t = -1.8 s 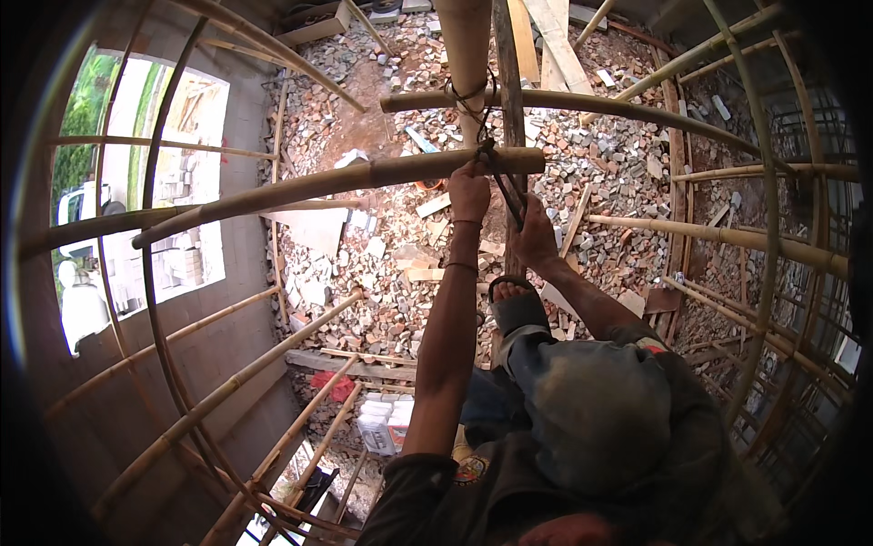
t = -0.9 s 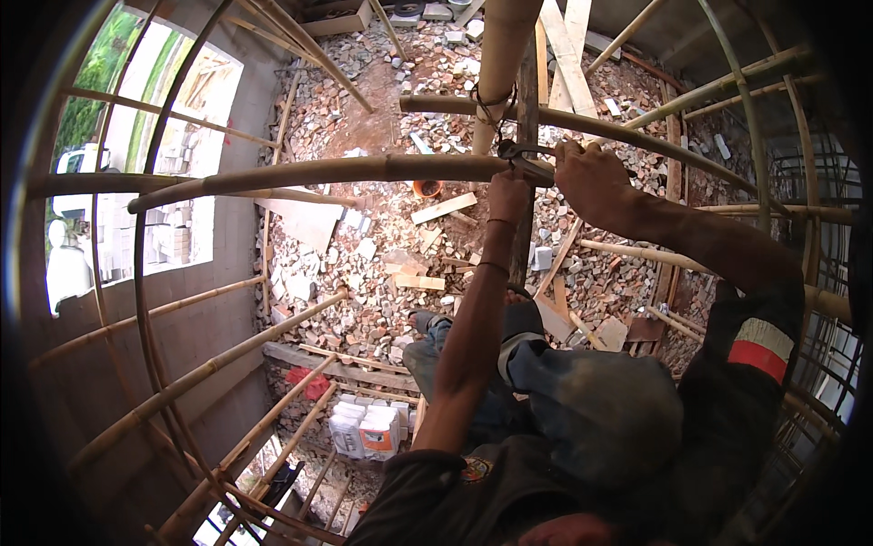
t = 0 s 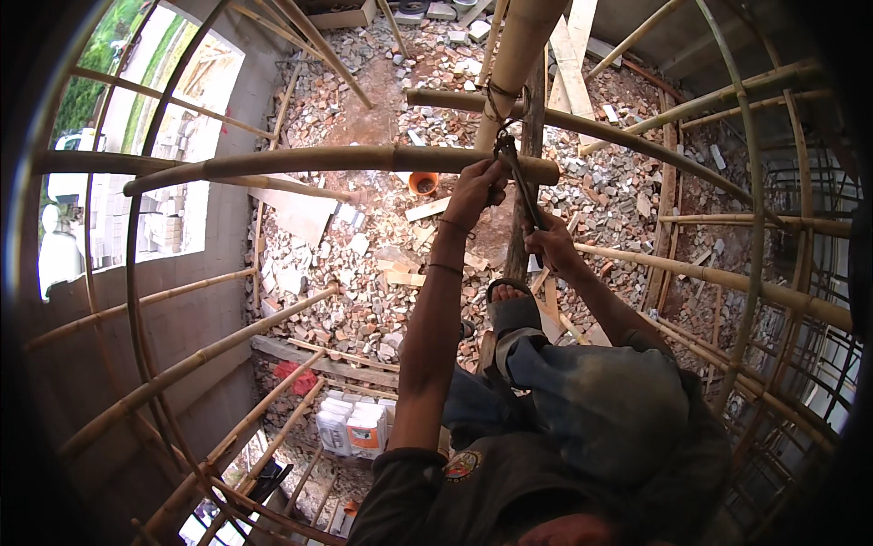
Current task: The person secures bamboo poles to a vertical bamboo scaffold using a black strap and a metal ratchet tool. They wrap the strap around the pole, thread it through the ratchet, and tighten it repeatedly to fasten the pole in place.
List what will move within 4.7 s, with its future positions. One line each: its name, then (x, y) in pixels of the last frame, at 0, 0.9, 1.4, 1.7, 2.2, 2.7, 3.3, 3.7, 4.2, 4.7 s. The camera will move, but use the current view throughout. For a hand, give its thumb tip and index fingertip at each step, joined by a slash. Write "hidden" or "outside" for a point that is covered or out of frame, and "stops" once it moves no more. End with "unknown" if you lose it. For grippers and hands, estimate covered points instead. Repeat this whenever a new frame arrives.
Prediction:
long black metal pincers: (522, 191) (504, 207) (503, 205) (501, 206) (499, 201) (504, 206) (529, 225) (524, 224) (526, 237) (546, 227)
left hand: (500, 160)/(510, 170) (487, 177)/(499, 184) (492, 179)/(498, 187) (490, 181)/(490, 183) (487, 184)/(485, 182) (491, 185)/(488, 187) (518, 169)/(541, 183) (529, 183)/(527, 198) (538, 189)/(524, 198) (548, 182)/(545, 195)
right hand: (528, 239)/(517, 205) (508, 246)/(505, 210) (515, 258)/(507, 203) (511, 257)/(503, 204) (510, 253)/(510, 197) (506, 253)/(501, 225) (538, 270)/(512, 241) (517, 266)/(507, 255) (513, 271)/(513, 253) (566, 273)/(538, 252)

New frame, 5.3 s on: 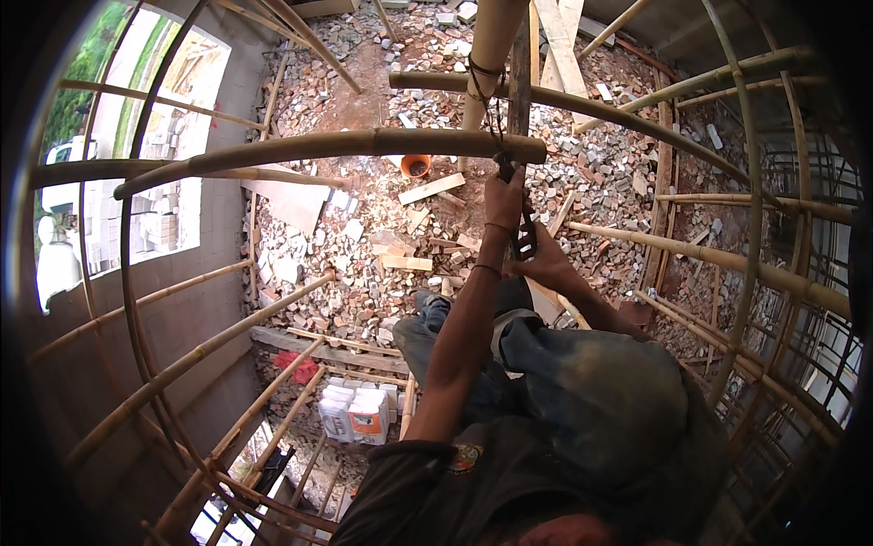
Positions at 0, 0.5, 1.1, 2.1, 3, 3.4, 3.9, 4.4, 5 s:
long black metal pincers: (524, 216) (530, 206) (529, 216) (529, 232) (528, 194) (525, 187) (538, 193) (525, 194) (522, 197)
black wire strap: (491, 101) (492, 102) (492, 100) (493, 101) (485, 88) (481, 77) stops
left hand: (523, 168)/(520, 183) (532, 154)/(534, 160) (525, 152)/(526, 165) (526, 159)/(528, 165) (494, 105)/(492, 118) (477, 98)/(473, 113) (466, 97)/(466, 106) (454, 104)/(451, 120) (460, 104)/(457, 117)
right hand: (504, 264)/(522, 230) (553, 258)/(529, 242) (512, 252)/(524, 219) (517, 245)/(515, 230) (542, 244)/(559, 220) (542, 239)/(556, 217) (565, 246)/(548, 234) (562, 243)/(532, 239) (523, 258)/(527, 222)

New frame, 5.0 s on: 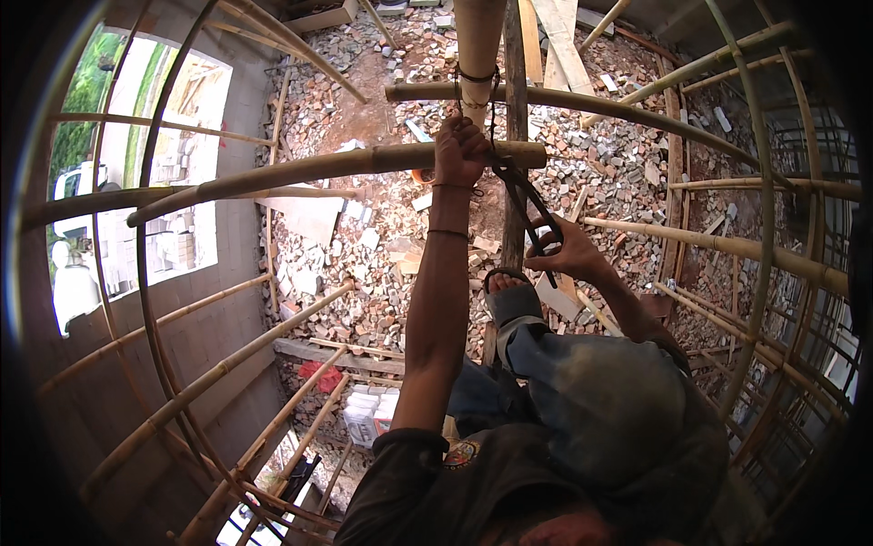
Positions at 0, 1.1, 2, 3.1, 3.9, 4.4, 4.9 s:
long black metal pincers: (527, 202) (536, 199) (526, 201) (544, 200) (527, 206) (515, 250) (534, 138)
left hand: (457, 113)/(456, 127) (465, 113)/(462, 127) (470, 121)/(470, 133) (474, 111)/(477, 126) (467, 119)/(467, 133) (467, 117)/(468, 127) (456, 120)/(460, 125)
right hand: (531, 264)/(534, 227) (585, 260)/(548, 246) (525, 264)/(541, 231) (556, 252)/(568, 236) (541, 252)/(529, 217) (538, 295)/(508, 260) (531, 173)/(518, 141)

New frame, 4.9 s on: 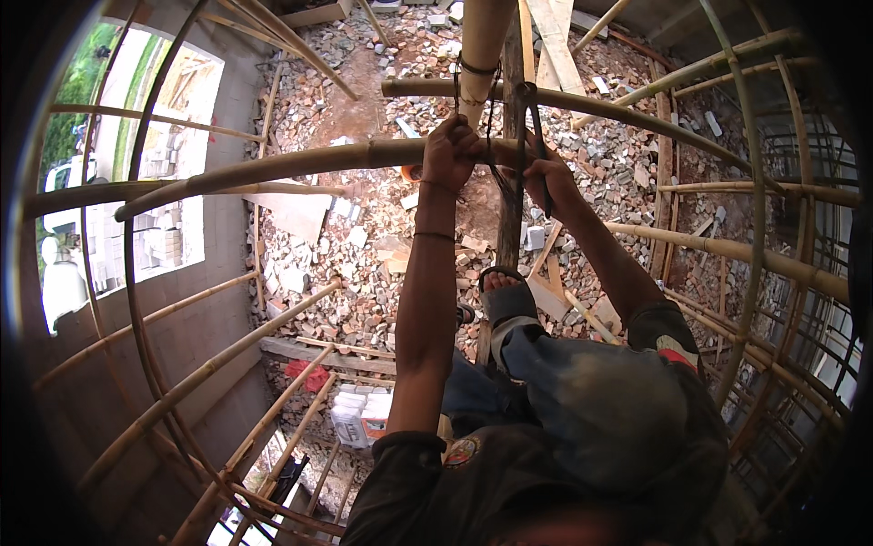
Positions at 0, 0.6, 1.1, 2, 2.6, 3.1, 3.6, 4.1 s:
long black metal pincers: (531, 136) (516, 114) (507, 123) (502, 110) (521, 111) (525, 104) (521, 88) (554, 78)
right hand: (528, 172)/(515, 140) (500, 125)/(497, 120) (494, 125)/(489, 124) (481, 136)/(488, 130) (499, 129)/(503, 125) (498, 129)/(503, 119) (495, 125)/(505, 112) (524, 98)/(533, 93)

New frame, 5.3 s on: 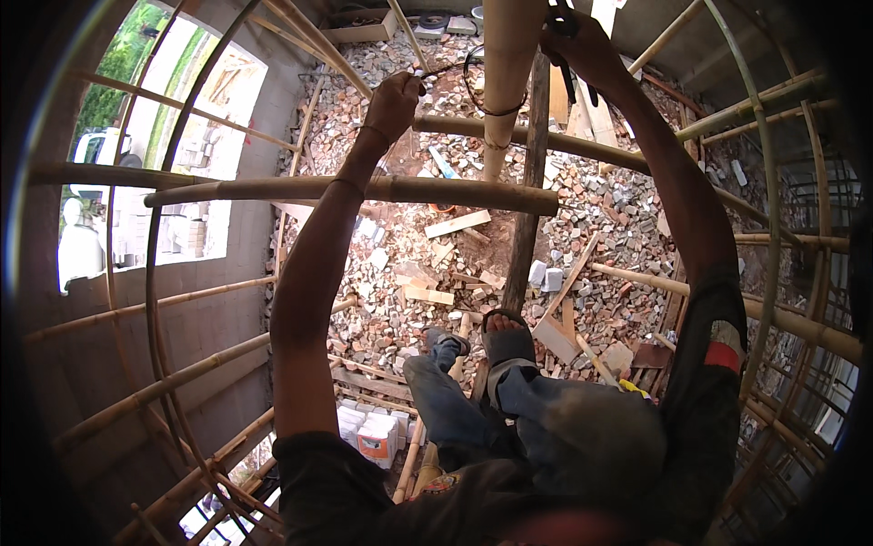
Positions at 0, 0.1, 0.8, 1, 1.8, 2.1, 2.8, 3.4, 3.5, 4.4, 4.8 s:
long black metal pincers: (567, 48) (552, 51) (568, 65) (569, 71) (566, 137) (553, 122) (663, 93) (729, 68) (758, 87) (572, 190) (560, 193)
black wire strap: (471, 79) (459, 65) (488, 93) (461, 86) (497, 120) (500, 139) (521, 34) outside outside (518, 116) (527, 122)
left hand: (416, 77)/(418, 91) (419, 56)/(420, 70) (464, 70)/(456, 58) (430, 87)/(434, 89) (462, 147)/(466, 144) (449, 145)/(458, 143) outside outside outside (465, 108)/(463, 81) (468, 130)/(468, 93)
right hand: (536, 35)/(537, 29) (517, 21)/(513, 10) (528, 29)/(527, 32) (554, 56)/(547, 66) (548, 139)/(546, 137) (533, 128)/(528, 133) (648, 107)/(642, 113) (712, 84)/(705, 93) (735, 92)/(727, 97) (555, 200)/(562, 201) (540, 209)/(548, 206)

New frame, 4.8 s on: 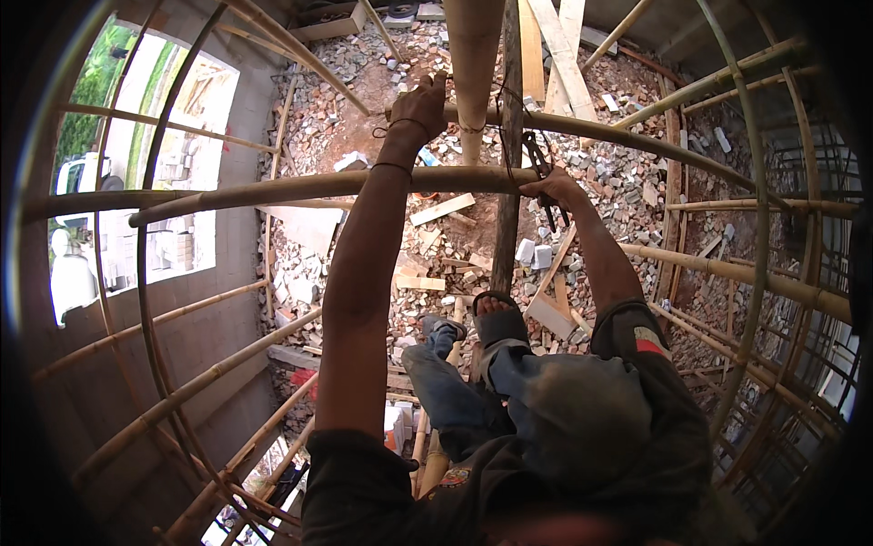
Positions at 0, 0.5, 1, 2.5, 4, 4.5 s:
long black metal pincers: (542, 171) (576, 101) (628, 9) hidden hidden hidden
short bamboo pole: (336, 183) (350, 132) (301, 87) (158, 69) outside (280, 28)
black wire strap: (502, 102) (507, 44) outside hidden hidden outside
left hand: (443, 115)/(440, 78) (446, 117)/(402, 31) (421, 67)/outside unknown
right hand: (522, 188)/(530, 184) (557, 127)/(555, 99) (588, 44)/(593, 3) outside unknown

